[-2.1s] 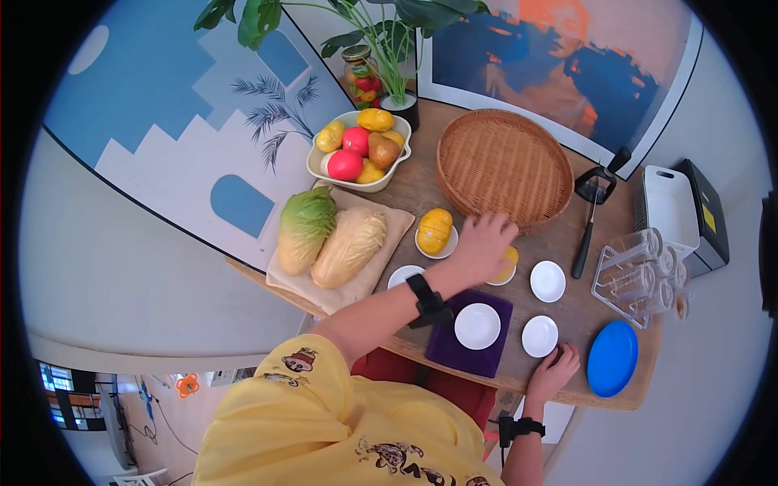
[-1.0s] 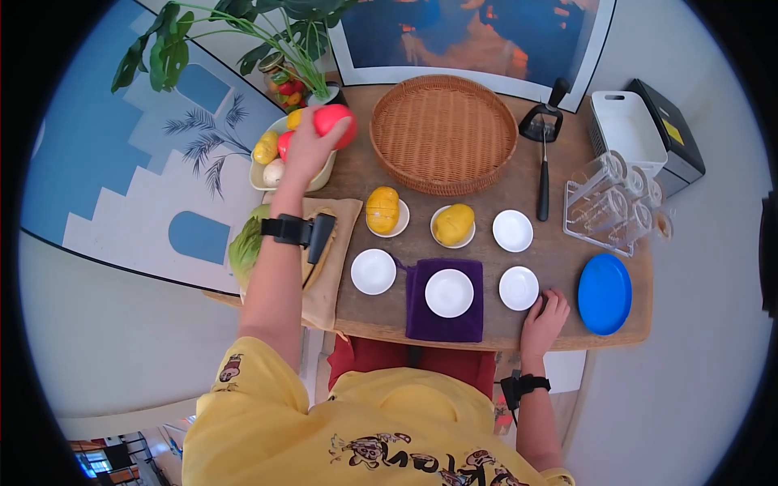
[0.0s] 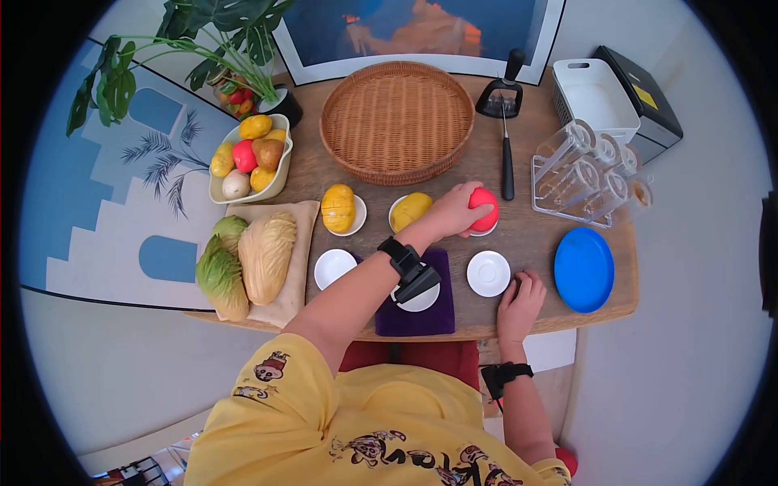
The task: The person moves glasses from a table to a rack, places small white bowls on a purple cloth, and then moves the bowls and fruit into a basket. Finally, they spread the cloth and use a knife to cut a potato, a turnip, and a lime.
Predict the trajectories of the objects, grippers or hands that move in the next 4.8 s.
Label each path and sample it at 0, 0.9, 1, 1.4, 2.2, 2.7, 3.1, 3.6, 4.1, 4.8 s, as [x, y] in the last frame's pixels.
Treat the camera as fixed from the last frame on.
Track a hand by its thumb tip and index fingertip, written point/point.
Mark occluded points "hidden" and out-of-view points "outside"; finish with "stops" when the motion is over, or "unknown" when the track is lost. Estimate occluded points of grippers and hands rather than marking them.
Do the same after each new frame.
brown pear: [269, 152] [265, 151] [265, 151] [264, 151] [279, 179] [330, 247] [338, 268] stops
left hand: [491, 207]/[479, 185] [291, 150]/[271, 134] [292, 158]/[274, 144] [287, 154]/[269, 137] [291, 183]/[279, 165] [344, 264]/[335, 242] [348, 285]/[342, 264] [305, 253]/[285, 228] [274, 170]/[260, 157] [274, 176]/[267, 162]

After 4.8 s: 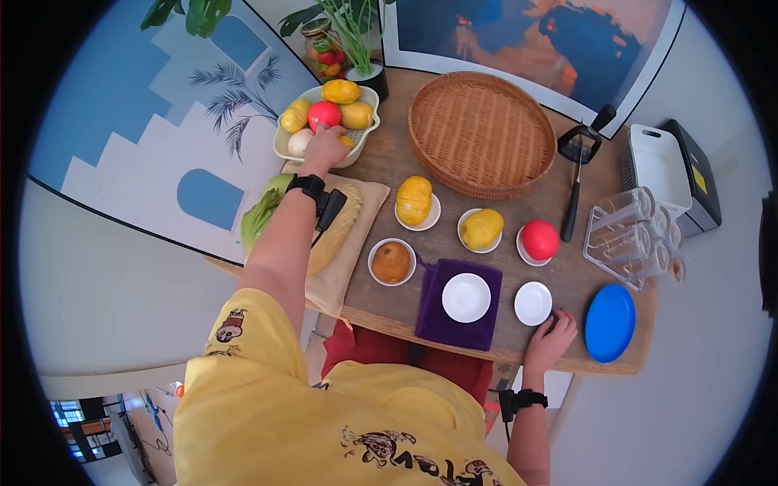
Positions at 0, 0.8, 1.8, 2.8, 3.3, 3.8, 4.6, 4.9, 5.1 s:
red tomato: [325, 115] [325, 115] [325, 115] [325, 115] [349, 136] [336, 113] [477, 292] [470, 296] [466, 298]
yellow potato: [345, 142] [347, 139] [468, 259] [535, 300] stops
left hand: [348, 148]/[342, 132] [354, 146]/[353, 132] [474, 285]/[475, 237] [495, 256]/[502, 214] [357, 135]/[335, 114] [355, 123]/[325, 104] [475, 317]/[482, 279] [474, 322]/[478, 283] [442, 312]/[439, 282]

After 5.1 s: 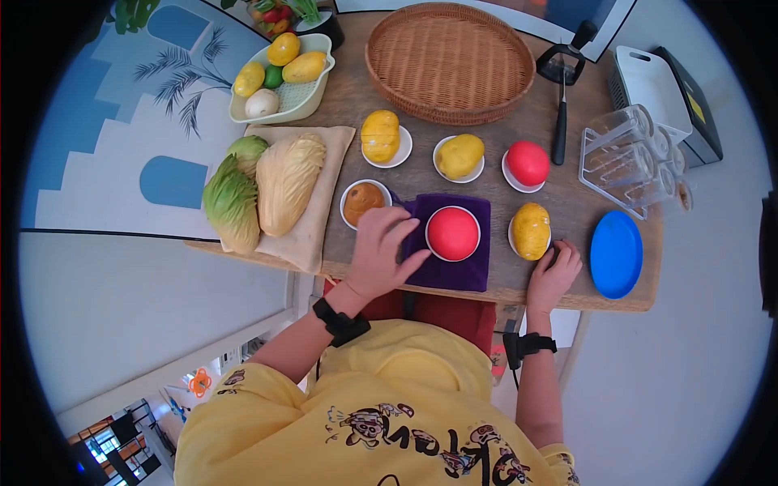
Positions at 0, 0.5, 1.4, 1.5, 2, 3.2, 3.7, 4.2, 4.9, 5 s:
left hand: [425, 253]/[415, 219] [392, 253]/[387, 245] [390, 262]/[379, 261] [390, 265]/[380, 262] [395, 268]/[384, 264] [389, 255]/[379, 255] stops
right hand: [551, 251]/[556, 244] [548, 250]/[552, 237] [547, 254]/[550, 239] [547, 255]/[550, 239] [546, 257]/[554, 247] [553, 254]/[555, 243] [553, 254]/[557, 246] [558, 251]/[561, 244] [447, 170]/[458, 123] [446, 175]/[455, 129]

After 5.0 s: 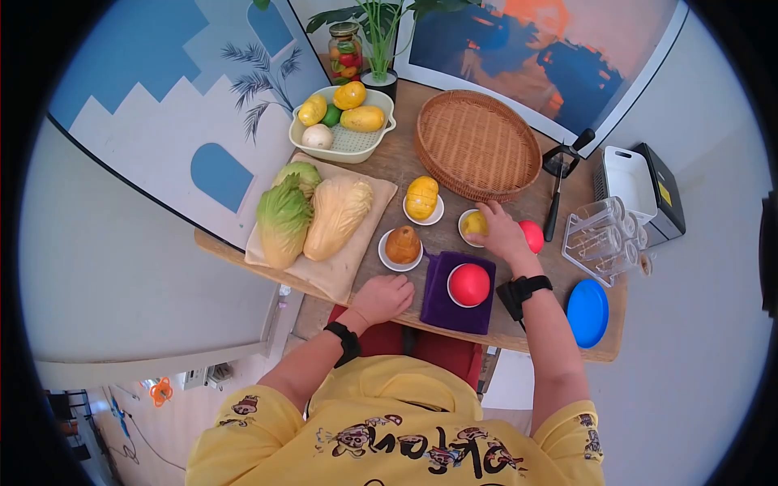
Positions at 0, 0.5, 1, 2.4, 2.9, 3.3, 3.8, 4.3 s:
yellow potato with cut lines: [422, 197] [422, 197] [422, 197] [438, 175] [359, 125] [435, 149] [462, 155] [462, 155]
left hand: [411, 295]/[403, 294] [412, 295]/[403, 294] [390, 271]/[386, 261] [436, 200]/[450, 161] [372, 141]/[358, 106] [442, 164]/[435, 126] [469, 225]/[492, 190] [473, 248]/[496, 220]
right hand: [468, 238]/[479, 204] [484, 233]/[486, 201] [542, 312]/[539, 309] [544, 302]/[545, 301] stops

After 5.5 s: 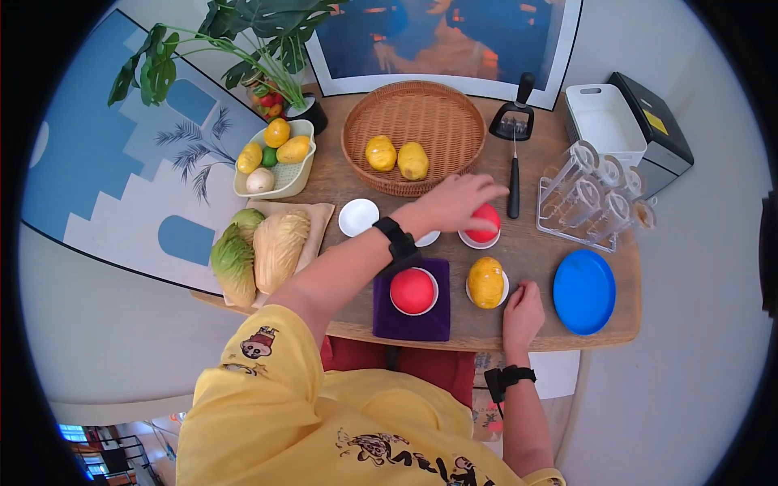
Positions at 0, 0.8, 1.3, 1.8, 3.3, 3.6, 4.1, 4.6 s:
red tomato: [483, 222] [446, 151] [459, 118] stops
brown pear: [337, 265] [337, 265] [337, 265] [337, 265] [351, 211] [366, 156] [380, 158] [380, 158]
yellow potato: [485, 282] [485, 282] [491, 286] [487, 242] [413, 126] stops
left hand: [486, 228]/[505, 193] [451, 172]/[455, 135] [475, 301]/[514, 268] [473, 261]/[497, 228] [364, 231]/[362, 188] [384, 182]/[380, 144] [433, 301]/[437, 263] [420, 317]/[442, 277]

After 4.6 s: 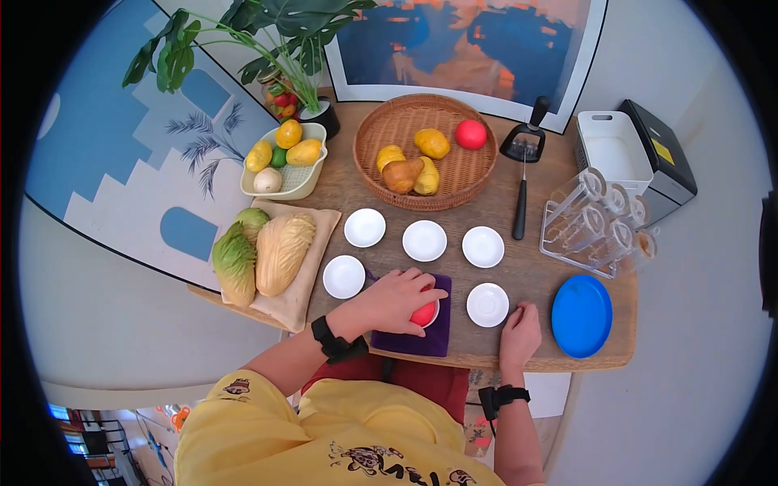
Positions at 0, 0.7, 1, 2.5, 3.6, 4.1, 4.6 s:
red tomato: [421, 307] [419, 260] [390, 261] [443, 151] [455, 165] stops
small white bowl: [487, 304] [487, 304] [487, 304] [487, 304] [491, 302] [497, 288] [487, 243]
left hand: [420, 332]/[445, 294] [423, 271]/[431, 246] [386, 307]/[387, 293] [440, 169]/[452, 135] [322, 283]/[312, 267] [333, 292]/[325, 277] [334, 293]/[325, 280]
right hand: [519, 310]/[521, 308] [519, 310]/[520, 308] [519, 310]/[520, 308] [519, 310]/[521, 307] [489, 309]/[519, 284] [478, 303]/[504, 269] [473, 257]/[493, 220]

